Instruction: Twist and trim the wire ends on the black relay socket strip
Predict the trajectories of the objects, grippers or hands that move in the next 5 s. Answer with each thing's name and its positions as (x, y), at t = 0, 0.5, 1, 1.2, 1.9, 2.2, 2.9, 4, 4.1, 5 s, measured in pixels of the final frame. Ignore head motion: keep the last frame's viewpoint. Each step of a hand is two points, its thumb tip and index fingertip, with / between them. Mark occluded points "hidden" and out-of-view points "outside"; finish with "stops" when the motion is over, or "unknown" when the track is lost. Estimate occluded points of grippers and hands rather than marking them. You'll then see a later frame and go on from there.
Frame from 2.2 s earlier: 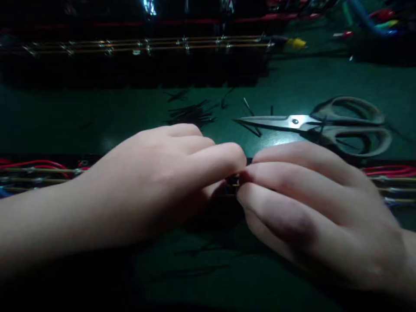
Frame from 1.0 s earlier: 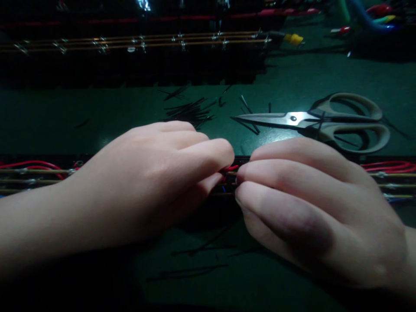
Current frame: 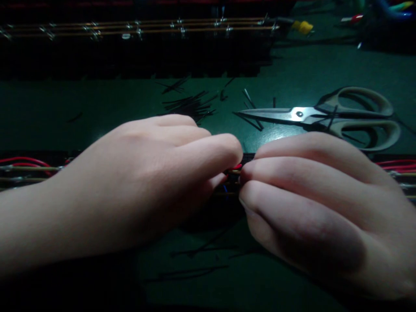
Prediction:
left hand: (224, 176)/(224, 174) (219, 178)/(220, 174) (217, 172)/(219, 172) (216, 170)/(218, 174) (223, 173)/(220, 177) (222, 175)/(222, 176) (218, 171)/(222, 171) (220, 173)/(217, 169) stops

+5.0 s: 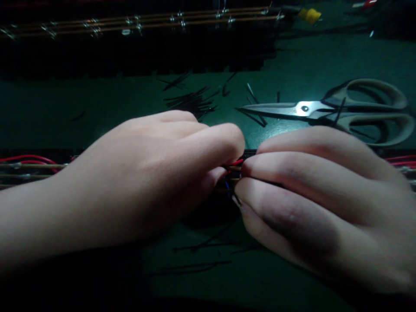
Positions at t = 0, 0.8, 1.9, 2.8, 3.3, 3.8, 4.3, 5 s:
left hand: (223, 168)/(221, 167) (222, 164)/(218, 168) (226, 174)/(223, 177) (226, 169)/(231, 169) (219, 149)/(220, 153) (218, 158)/(227, 161) (216, 144)/(222, 146) (226, 166)/(241, 157)
right hand: (232, 193)/(233, 197) (247, 192)/(237, 190) (253, 190)/(251, 207) (270, 179)/(264, 183) (262, 182)/(245, 176) (217, 246)/(219, 247) (272, 182)/(281, 180) unknown

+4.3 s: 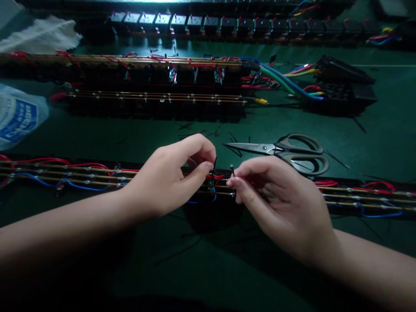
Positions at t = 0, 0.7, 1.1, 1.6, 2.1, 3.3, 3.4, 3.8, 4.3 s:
black cable tie: (233, 173) (240, 163) (242, 171) (244, 178) (248, 174) (242, 167) (241, 168) (235, 175) hidden
left hand: (208, 164)/(212, 165) (213, 176)/(222, 172) (219, 186)/(224, 193) (213, 183)/(220, 186) (217, 189)/(222, 179) (216, 192)/(230, 177) (215, 191)/(228, 177) (217, 196)/(226, 180) (218, 190)/(219, 189)
right hand: (233, 183)/(236, 181) (234, 175)/(246, 148) (233, 183)/(241, 163) (235, 180)/(241, 179) (249, 166)/(259, 166) (245, 164)/(248, 163) (244, 164)/(247, 164) (238, 172)/(236, 173) (232, 176)/(232, 179)

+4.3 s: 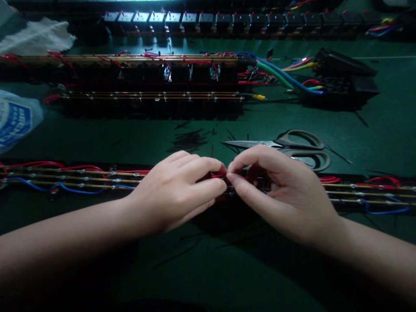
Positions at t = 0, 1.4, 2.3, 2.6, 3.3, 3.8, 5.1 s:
left hand: (215, 189)/(217, 188) (207, 191)/(222, 190) (207, 189)/(221, 188) (214, 188)/(218, 186) (213, 186)/(215, 192) (212, 186)/(214, 191) (207, 184)/(212, 189)
right hand: (229, 174)/(230, 178) (233, 172)/(230, 175) (233, 168)/(230, 172) (231, 171)/(230, 175) (229, 182)/(224, 192) (227, 187)/(223, 195) (222, 189)/(220, 190)

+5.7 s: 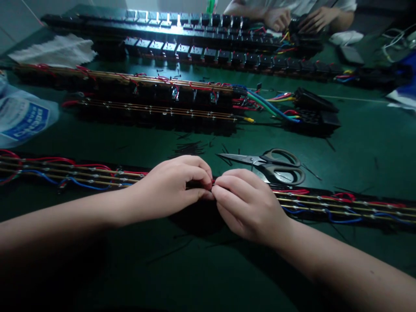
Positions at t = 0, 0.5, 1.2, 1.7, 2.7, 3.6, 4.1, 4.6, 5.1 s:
gray-handled scissors: (262, 163) (262, 163) (262, 163) (262, 163) (262, 163) (262, 163) (263, 158) (285, 130) (248, 182)
left hand: (206, 189)/(207, 193) (209, 190)/(206, 187) (205, 192)/(206, 188) (203, 197)/(204, 199) (210, 222)/(208, 206) (212, 241)/(198, 241) (207, 234)/(199, 234) (208, 237)/(198, 234) (206, 233)/(197, 232)
right hand: (216, 197)/(212, 197) (211, 195)/(213, 196) (208, 195)/(210, 191) (206, 202)/(204, 198) (207, 201)/(206, 195) (207, 202)/(203, 196) (281, 166)/(268, 159) (284, 151)/(298, 131) (248, 222)/(255, 182)

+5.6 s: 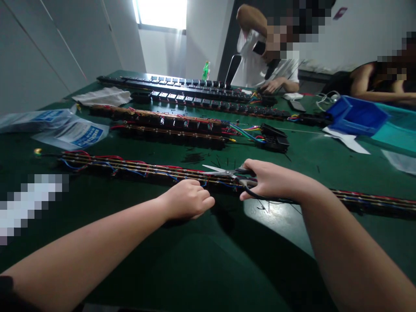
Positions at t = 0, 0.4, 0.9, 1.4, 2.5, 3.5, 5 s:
gray-handled scissors: (235, 175) (239, 172) (238, 174) (225, 176) (260, 189) (252, 189) (259, 182)
left hand: (208, 201)/(204, 203) (208, 200)/(203, 203) (208, 202)/(203, 203) (208, 201)/(203, 204) (209, 199)/(202, 202) (208, 199)/(205, 203) (193, 166)/(189, 168)
right hand: (243, 197)/(244, 175) (246, 189)/(248, 174) (243, 192)/(246, 177) (226, 193)/(235, 176) (256, 199)/(264, 198) (248, 194)/(268, 205) (256, 195)/(271, 189)

